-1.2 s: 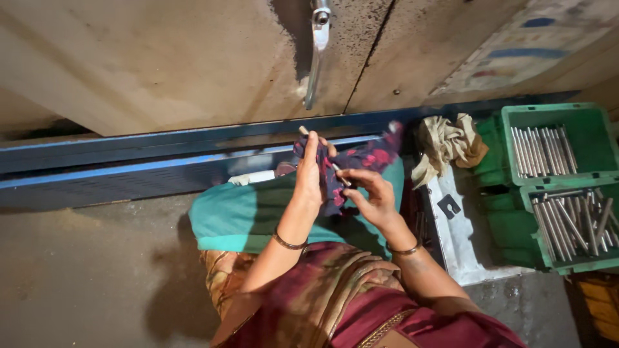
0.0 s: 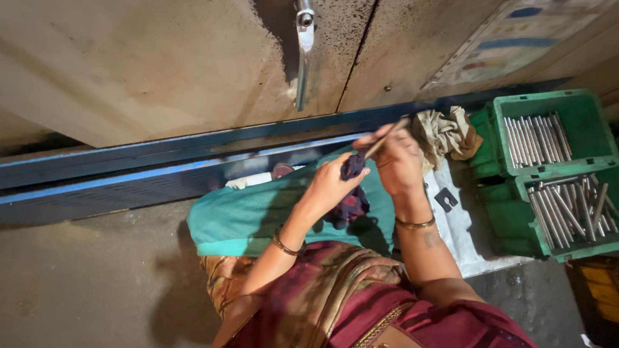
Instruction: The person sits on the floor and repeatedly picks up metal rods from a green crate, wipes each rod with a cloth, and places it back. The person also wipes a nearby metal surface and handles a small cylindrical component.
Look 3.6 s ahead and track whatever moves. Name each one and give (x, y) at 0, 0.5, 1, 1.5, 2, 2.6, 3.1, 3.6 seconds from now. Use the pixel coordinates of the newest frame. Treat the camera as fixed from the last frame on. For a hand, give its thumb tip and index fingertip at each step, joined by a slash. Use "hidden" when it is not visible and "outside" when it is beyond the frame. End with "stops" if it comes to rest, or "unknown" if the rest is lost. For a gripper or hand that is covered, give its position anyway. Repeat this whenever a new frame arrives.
dark purple and pink cloth: (350, 192) (364, 180) (457, 159) (548, 190) (555, 195) stops
shiny metal rod: (378, 144) hidden hidden hidden (616, 177) (372, 139) (349, 140) (351, 140)
left hand: (365, 173)/(355, 166) (354, 173)/(351, 157) (376, 201)/(385, 179) (382, 203)/(391, 188) (381, 198)/(388, 183) (356, 173)/(363, 159) (297, 154)/(308, 154) (300, 158)/(311, 158)
right hand: (394, 135)/(384, 133) (376, 153)/(351, 157) (466, 153)/(481, 141) (595, 193)/outside (594, 173)/(608, 167) (391, 121)/(387, 102) (400, 122)/(387, 118) (394, 122)/(388, 120)

